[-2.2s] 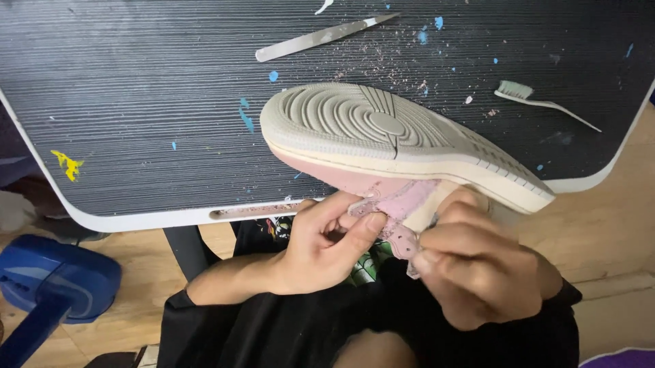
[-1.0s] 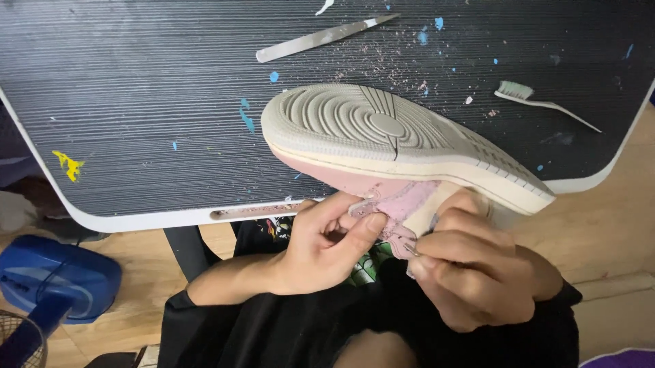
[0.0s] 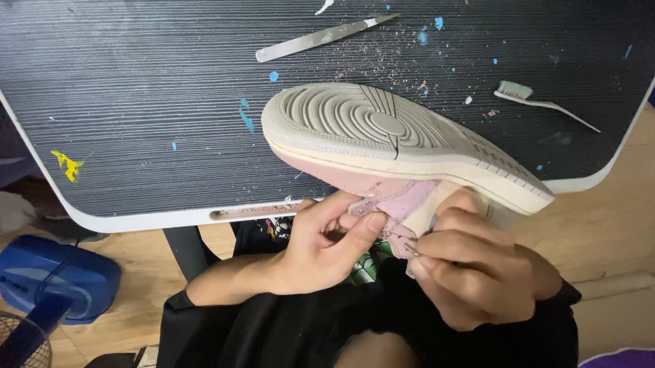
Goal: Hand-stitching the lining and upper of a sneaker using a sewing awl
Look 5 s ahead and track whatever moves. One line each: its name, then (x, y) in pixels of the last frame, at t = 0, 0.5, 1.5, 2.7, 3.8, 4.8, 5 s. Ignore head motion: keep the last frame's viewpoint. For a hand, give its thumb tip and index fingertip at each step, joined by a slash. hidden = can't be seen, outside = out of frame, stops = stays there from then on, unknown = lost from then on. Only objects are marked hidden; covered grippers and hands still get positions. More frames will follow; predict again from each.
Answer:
thin metal awl tool: (414, 251) (415, 253) (416, 239) (415, 245) (422, 240) (406, 251) (408, 247)

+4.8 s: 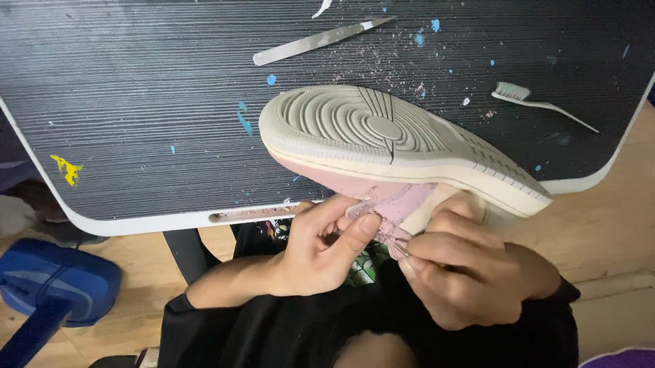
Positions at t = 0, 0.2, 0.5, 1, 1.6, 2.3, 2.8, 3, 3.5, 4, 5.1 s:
thin metal awl tool: (405, 251) (408, 248) (411, 249) (416, 242) (410, 253) (414, 252) (415, 254) (416, 243) (417, 249) (416, 251) (410, 255)
left hand: (373, 222)/(375, 223) (373, 222)/(373, 225) (369, 223)/(374, 224) (370, 223)/(376, 221) (370, 222)/(380, 220) (371, 222)/(379, 220) (371, 223)/(377, 221) (373, 221)/(374, 224) (372, 222)/(374, 223) (371, 222)/(377, 219) (373, 220)/(385, 206)
right hand: (413, 268)/(429, 272) (411, 259)/(432, 270) (411, 258)/(435, 271) (418, 257)/(438, 269) (412, 262)/(437, 274) (418, 257)/(436, 270) (417, 255)/(439, 272) (422, 257)/(438, 265) (420, 260)/(439, 271) (424, 265)/(435, 267) (417, 268)/(431, 272)

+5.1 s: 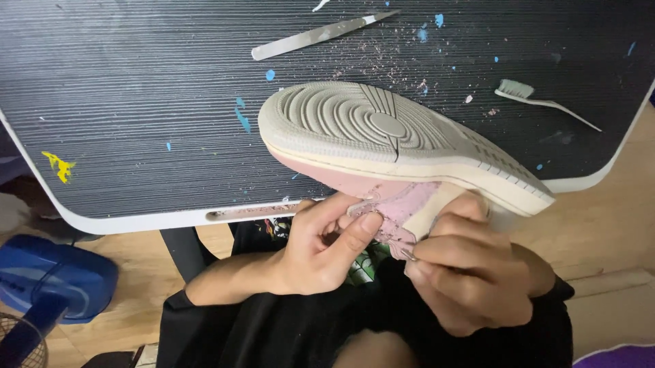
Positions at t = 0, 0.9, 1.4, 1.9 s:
thin metal awl tool: (410, 257) (408, 261) (414, 248) (424, 249)
left hand: (373, 222)/(385, 206) (373, 222)/(379, 217) (373, 219)/(375, 222) (394, 241)/(381, 201)
right hand: (417, 270)/(431, 275) (413, 270)/(444, 285) (423, 266)/(433, 271) (430, 259)/(448, 262)

